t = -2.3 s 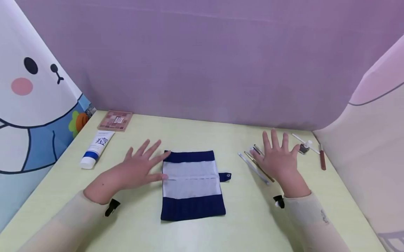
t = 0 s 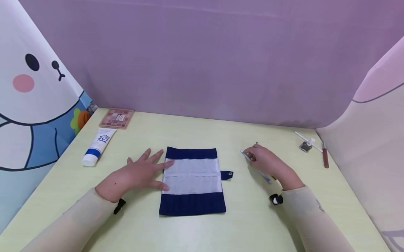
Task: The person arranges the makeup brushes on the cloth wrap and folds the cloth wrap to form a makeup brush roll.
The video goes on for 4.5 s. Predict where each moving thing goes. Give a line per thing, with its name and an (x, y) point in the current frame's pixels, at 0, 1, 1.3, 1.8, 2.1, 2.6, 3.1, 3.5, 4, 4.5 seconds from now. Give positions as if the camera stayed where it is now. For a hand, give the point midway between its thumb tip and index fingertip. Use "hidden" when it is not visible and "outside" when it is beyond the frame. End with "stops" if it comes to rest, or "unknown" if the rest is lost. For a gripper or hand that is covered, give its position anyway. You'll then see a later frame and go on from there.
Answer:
slim white makeup brush: (256, 167) (239, 149) (221, 141) (197, 140) (186, 145) (179, 149) (177, 152) (175, 156) (175, 159) (175, 165)
right hand: (247, 158) (232, 136) (216, 129) (196, 127) (187, 131) (180, 136) (178, 140) (175, 145) (173, 147) (171, 150)

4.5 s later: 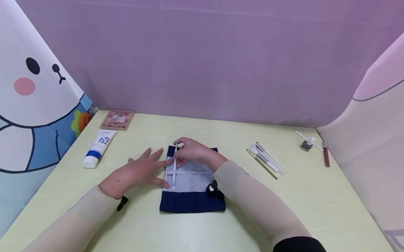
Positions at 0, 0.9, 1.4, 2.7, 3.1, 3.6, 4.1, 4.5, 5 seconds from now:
slim white makeup brush: (175, 165) (177, 168) (175, 175) stops
right hand: (171, 151) (176, 153) (171, 163) (221, 129) (245, 135) (252, 151) (251, 155) (250, 156) (247, 158)

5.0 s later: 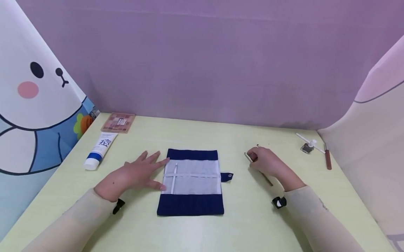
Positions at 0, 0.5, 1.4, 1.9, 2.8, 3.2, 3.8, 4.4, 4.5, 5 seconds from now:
gold-handled makeup brush: (259, 169) (252, 159) (196, 146) (188, 151) (184, 167) (183, 174) (182, 179) stops
right hand: (248, 160) (241, 148) (196, 134) (188, 139) (182, 152) (182, 158) (183, 163) (197, 152) (203, 149) (239, 134)

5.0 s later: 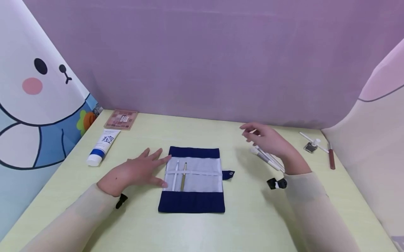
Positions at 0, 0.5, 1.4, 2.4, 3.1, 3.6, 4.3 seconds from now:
short fluffy white makeup brush: (265, 159) (265, 159) (265, 159) (255, 153) (233, 141) (215, 141) (201, 148)
right hand: (241, 132) (258, 139) (258, 154) (248, 146) (230, 135) (212, 135) (200, 143)

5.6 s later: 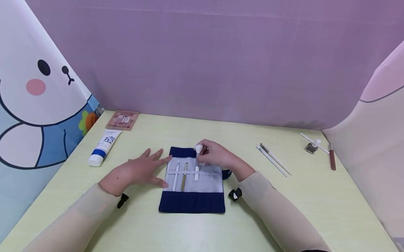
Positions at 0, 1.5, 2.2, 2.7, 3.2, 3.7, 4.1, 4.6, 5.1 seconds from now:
short fluffy white makeup brush: (198, 163) (196, 178) stops
right hand: (195, 156) (197, 166) (207, 153) (233, 133) (259, 130) (263, 139) (264, 150) (262, 152) (260, 154)

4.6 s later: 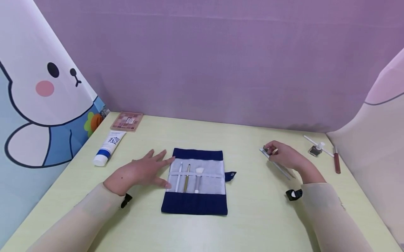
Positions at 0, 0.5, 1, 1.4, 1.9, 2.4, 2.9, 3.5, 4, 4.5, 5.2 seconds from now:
slim white makeup brush with pale tip: (275, 164) (273, 165) (272, 165) (272, 163) (255, 155) (231, 140) (211, 147) (208, 154) (208, 163) (208, 170) (208, 177)
right hand: (265, 154) (263, 156) (261, 157) (261, 153) (248, 144) (231, 129) (211, 137) (207, 144) (205, 148) (206, 156) (206, 163)

